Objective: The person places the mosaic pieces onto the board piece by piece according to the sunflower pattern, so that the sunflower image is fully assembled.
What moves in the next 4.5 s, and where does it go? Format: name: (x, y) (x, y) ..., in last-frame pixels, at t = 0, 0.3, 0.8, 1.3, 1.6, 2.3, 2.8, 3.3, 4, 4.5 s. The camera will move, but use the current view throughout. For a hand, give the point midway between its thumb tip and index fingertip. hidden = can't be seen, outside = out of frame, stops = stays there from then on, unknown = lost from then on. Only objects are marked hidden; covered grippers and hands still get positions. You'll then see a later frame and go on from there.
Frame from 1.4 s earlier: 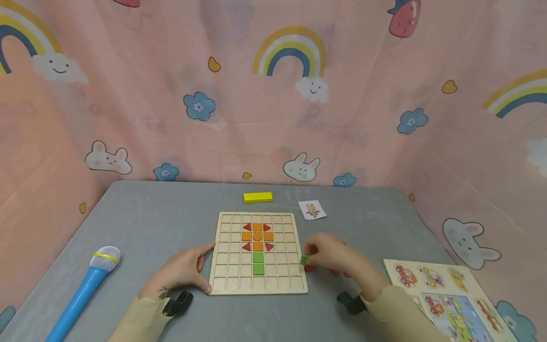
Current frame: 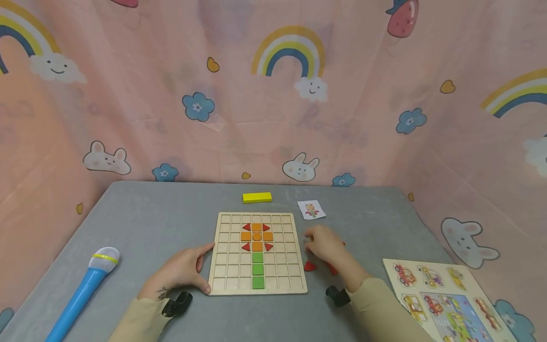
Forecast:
red quarter-circle mosaic tile: (309, 249) (311, 248) (297, 235) (268, 259) stops
red quarter-circle mosaic tile: (344, 244) (344, 244) (344, 244) (344, 244) (344, 244) (344, 244) (336, 246) (283, 253) (280, 256) (279, 257)
right hand: (311, 241) (319, 249) (299, 239) (276, 255) (275, 256) (345, 237) (345, 242) (291, 249) (285, 255) (287, 254)

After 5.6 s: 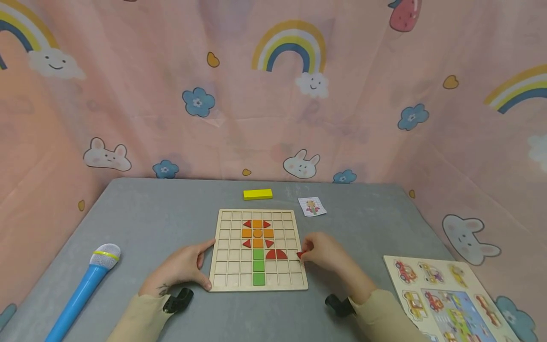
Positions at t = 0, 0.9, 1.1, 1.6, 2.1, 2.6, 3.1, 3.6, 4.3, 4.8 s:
red quarter-circle mosaic tile: (301, 254) (270, 266) stops
red quarter-circle mosaic tile: (328, 257) (328, 257) (328, 257) (328, 257) (328, 257) (326, 256) (289, 237) (247, 250) (244, 254) (245, 254)
right hand: (310, 256) (279, 262) (278, 262) (279, 261) (324, 237) (334, 259) (297, 239) (256, 249) (253, 254) (258, 248)

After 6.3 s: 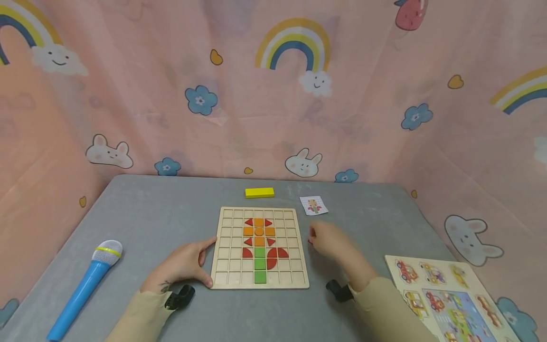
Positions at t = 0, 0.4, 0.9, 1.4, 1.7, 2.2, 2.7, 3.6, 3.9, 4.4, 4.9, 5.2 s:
red quarter-circle mosaic tile: (311, 240) (250, 231) (240, 243) (230, 254) (232, 254) (234, 254) stops
red quarter-circle mosaic tile: (349, 268) (349, 268) (349, 268) (349, 268) (349, 268) (349, 268) (349, 268) hidden hidden (282, 249) (245, 261) (245, 265)
right hand: (317, 239) (260, 235) (241, 253) (242, 255) (244, 255) (246, 255) (258, 242) (354, 262) (353, 264) (293, 252) (255, 264) (254, 268)

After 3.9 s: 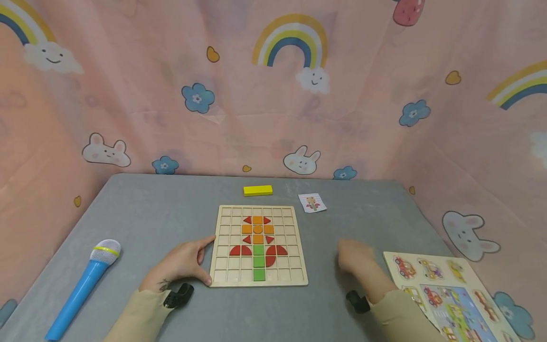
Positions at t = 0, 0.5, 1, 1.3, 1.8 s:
red quarter-circle mosaic tile: hidden (280, 247) (244, 259) stops
right hand: (351, 261) (292, 250) (254, 262) stops

